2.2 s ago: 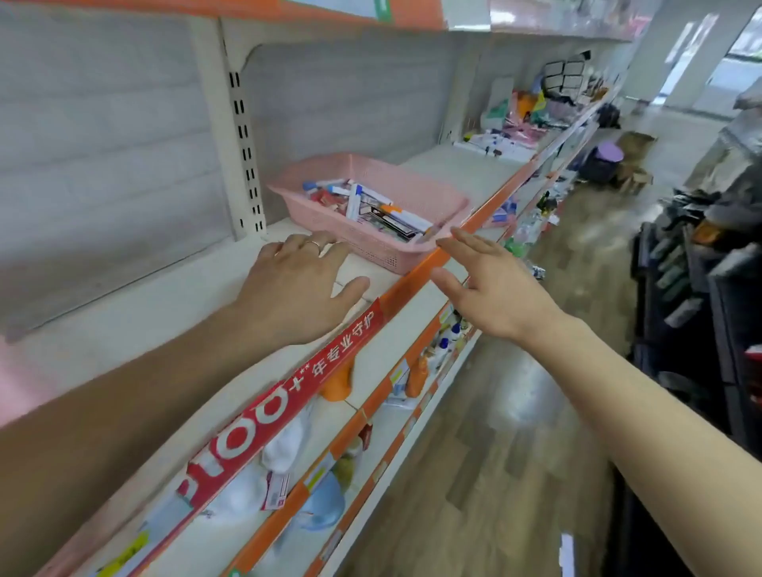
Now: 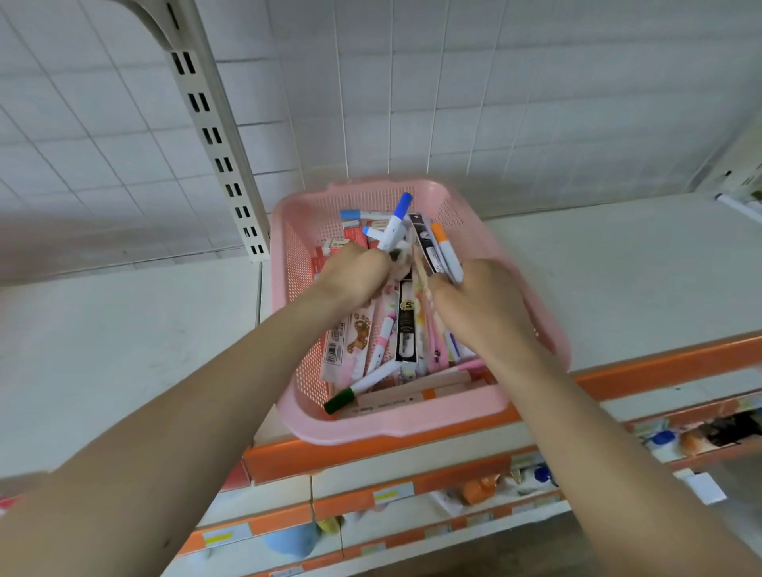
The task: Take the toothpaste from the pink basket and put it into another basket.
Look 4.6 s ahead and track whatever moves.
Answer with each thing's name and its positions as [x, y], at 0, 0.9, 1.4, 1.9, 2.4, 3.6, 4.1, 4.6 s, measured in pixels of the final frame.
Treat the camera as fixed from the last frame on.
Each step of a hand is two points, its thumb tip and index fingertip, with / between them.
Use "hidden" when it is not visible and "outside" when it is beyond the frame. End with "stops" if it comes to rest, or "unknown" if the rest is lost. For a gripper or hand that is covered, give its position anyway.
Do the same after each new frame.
blue-capped white marker: [394, 224] [337, 209] [246, 201] outside outside outside outside outside
orange-capped white marker: [446, 251] [397, 239] [357, 230] outside outside outside outside outside
gray-capped white marker: hidden [350, 216] [253, 207] outside outside outside outside outside
black pen refill packet: [425, 244] [381, 253] [304, 253] outside outside outside outside outside
pale blue pen refill packet: hidden [368, 222] [318, 260] outside outside outside outside outside
left hand: [377, 274]/[382, 284] [383, 241]/[373, 256] [289, 242]/[274, 253] outside outside outside outside outside
right hand: [438, 275]/[456, 306] [397, 251]/[395, 274] [377, 247]/[363, 279] outside outside outside outside outside

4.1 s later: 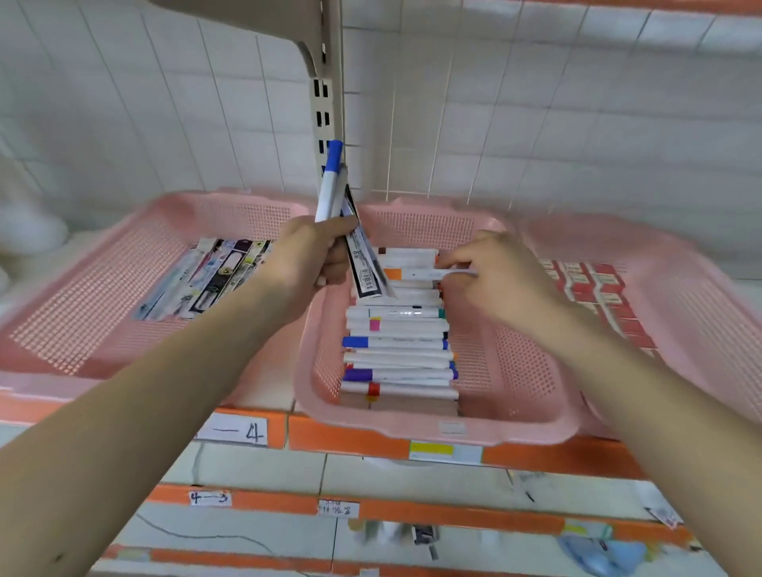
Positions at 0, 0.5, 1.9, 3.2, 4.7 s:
blue-capped white marker: [327, 186] [331, 200] [224, 249] [97, 190] [109, 198]
orange-capped white marker: [426, 275] [391, 276] hidden [396, 286] [396, 286]
gray-capped white marker: [339, 194] [342, 206] [245, 256] hidden hidden
black pen refill packet: [361, 250] [360, 261] [278, 297] [132, 229] [190, 277]
pale blue pen refill packet: [375, 262] [371, 264] [370, 289] [165, 284] [166, 279]
left hand: [354, 226]/[357, 244] [352, 238]/[344, 236] [274, 294]/[272, 309] [116, 211]/[95, 222] [125, 222]/[125, 235]
right hand: [447, 272]/[436, 259] [420, 281]/[402, 278] [379, 324]/[377, 342] [174, 282]/[163, 289] [171, 283]/[179, 285]

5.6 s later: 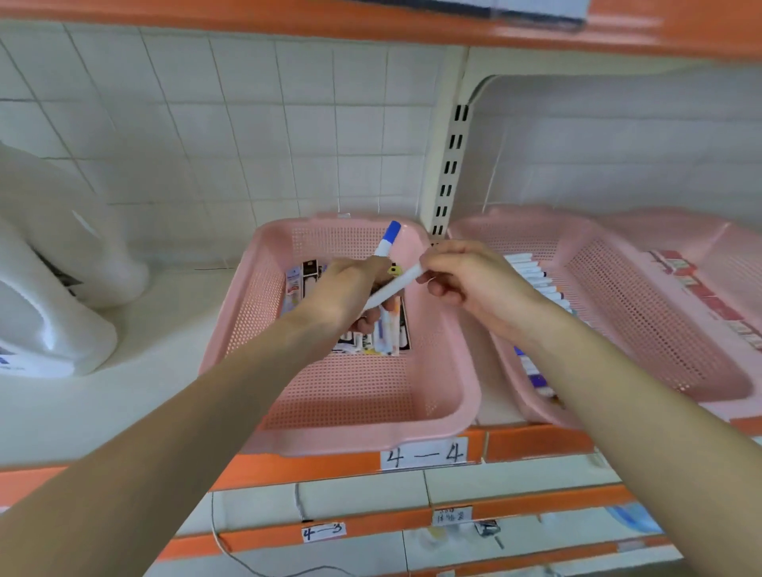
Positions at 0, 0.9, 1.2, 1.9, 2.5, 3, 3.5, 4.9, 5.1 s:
blue-capped white marker: [383, 246] [486, 274] [493, 299] [546, 331] [545, 348] [548, 360] [552, 364] [491, 347] [491, 347]
gray-capped white marker: [394, 287] [554, 335] [558, 339] hidden hidden hidden hidden hidden hidden
left hand: [384, 266]/[398, 291] [517, 273]/[538, 277] [538, 304]/[506, 244] [557, 351]/[572, 345] [541, 356]/[552, 353] [593, 392]/[563, 330] [581, 370]/[550, 328] outside/[682, 307] outside
right hand: [421, 264]/[418, 267] [590, 335]/[595, 327] [591, 343]/[581, 332] [614, 329]/[594, 327] [612, 348]/[609, 346] [616, 352]/[612, 355] [612, 348]/[576, 340] outside outside

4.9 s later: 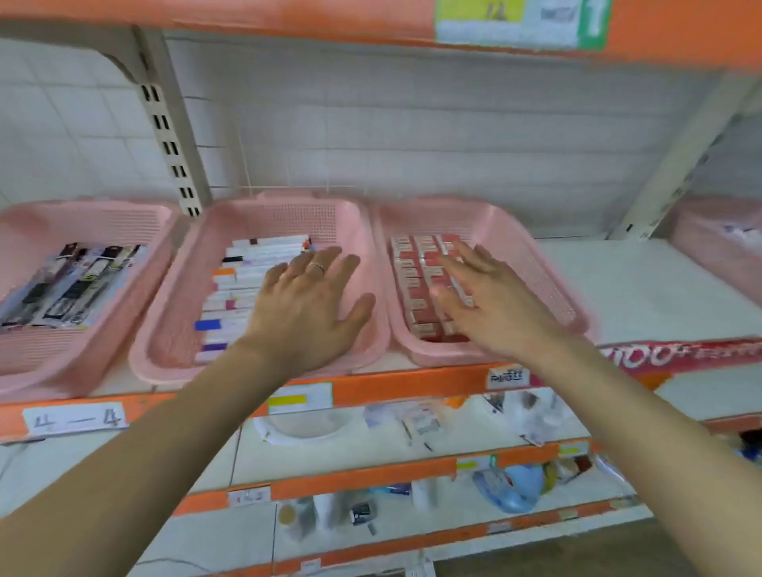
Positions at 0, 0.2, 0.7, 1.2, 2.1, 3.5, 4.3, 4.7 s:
left hand: [369, 299]/[348, 275] [499, 316]/[464, 276] outside/[716, 296] outside outside outside/[730, 244] outside/[746, 236] outside/[750, 248]
right hand: [429, 286]/[436, 255] [570, 306]/[566, 269] outside outside outside outside outside outside

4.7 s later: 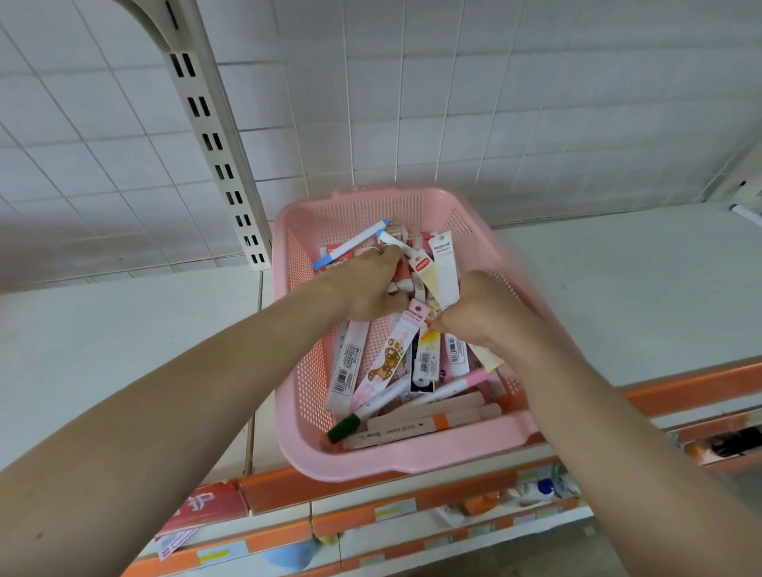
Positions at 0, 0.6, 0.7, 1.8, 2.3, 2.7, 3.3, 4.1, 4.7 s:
white packet with blue pen refill: [445, 271] [469, 234] [466, 232] [316, 256] outside outside outside hidden outside
cream and yellow pen refill packet: [448, 307] [454, 247] [449, 245] [234, 277] outside outside outside hidden hidden
orange-patterned pen refill packet: [427, 345] [427, 254] [423, 255] [174, 320] outside outside outside hidden hidden
small red and white eraser: [402, 276] [396, 262] [399, 266] [172, 298] outside outside outside hidden hidden
small red and white erasers: hidden [378, 276] [386, 283] [169, 327] outside outside outside hidden hidden
left hand: [407, 296]/[394, 265] [418, 236]/[418, 248] [431, 233]/[426, 248] [194, 254]/[209, 267] outside outside outside unknown
right hand: [438, 323]/[444, 313] [435, 251]/[433, 219] [428, 251]/[423, 225] [297, 223]/[272, 278] outside outside outside unknown

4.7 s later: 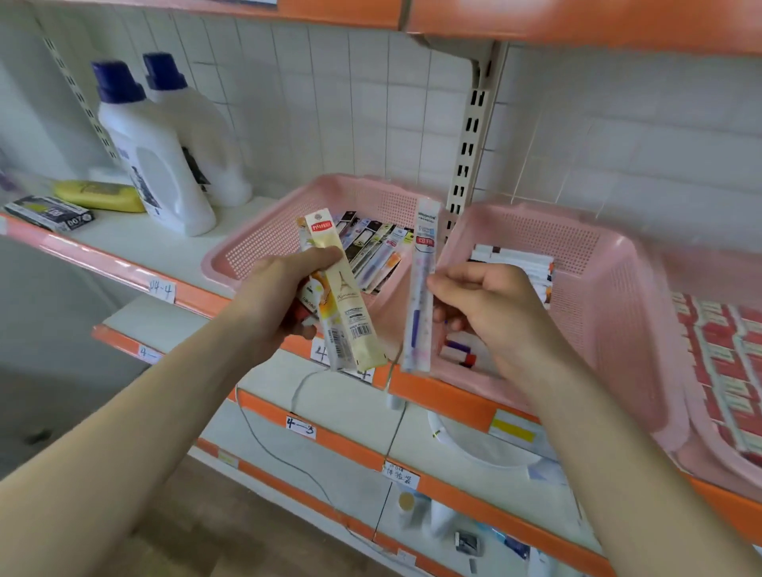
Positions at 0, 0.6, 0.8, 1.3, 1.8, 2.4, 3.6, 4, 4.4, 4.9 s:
white packet with blue pen refill: [421, 285] [353, 222] [328, 210] [318, 218] [305, 251] stops
cream and yellow pen refill packet: [345, 289] [288, 219] [271, 196] [264, 189] [282, 187] [334, 223] [328, 254] stops
orange-patterned pen refill packet: [325, 303] [264, 216] [249, 192] [243, 182] [268, 183] [275, 186] [351, 210] [346, 225] [357, 245] [363, 247]
small red and white eraser: [310, 295] [258, 219] [243, 196] [242, 185] [268, 188] [271, 193] [319, 216] [317, 213] [321, 213] [347, 216]
small red and white erasers: [299, 279] [249, 221] [236, 206] [235, 193] [260, 195] [262, 199] [307, 222] [306, 220] [310, 219] [339, 232]
left hand: [339, 255]/[343, 284] [285, 189]/[282, 205] [268, 169]/[263, 185] [267, 161]/[257, 178] [289, 158]/[284, 178] [294, 169]/[289, 185] [328, 180]/[336, 208] [328, 179]/[336, 205] [324, 185]/[333, 204] [359, 198]/[368, 216]
right hand: [430, 280]/[422, 284] [367, 219]/[363, 221] [341, 212]/[338, 212] [328, 236]/[328, 238] [274, 190]/[274, 202] [337, 227]/[328, 224] [352, 223]/[349, 224] [342, 237]/[346, 243] [355, 248]/[356, 251] [337, 217]/[345, 209]

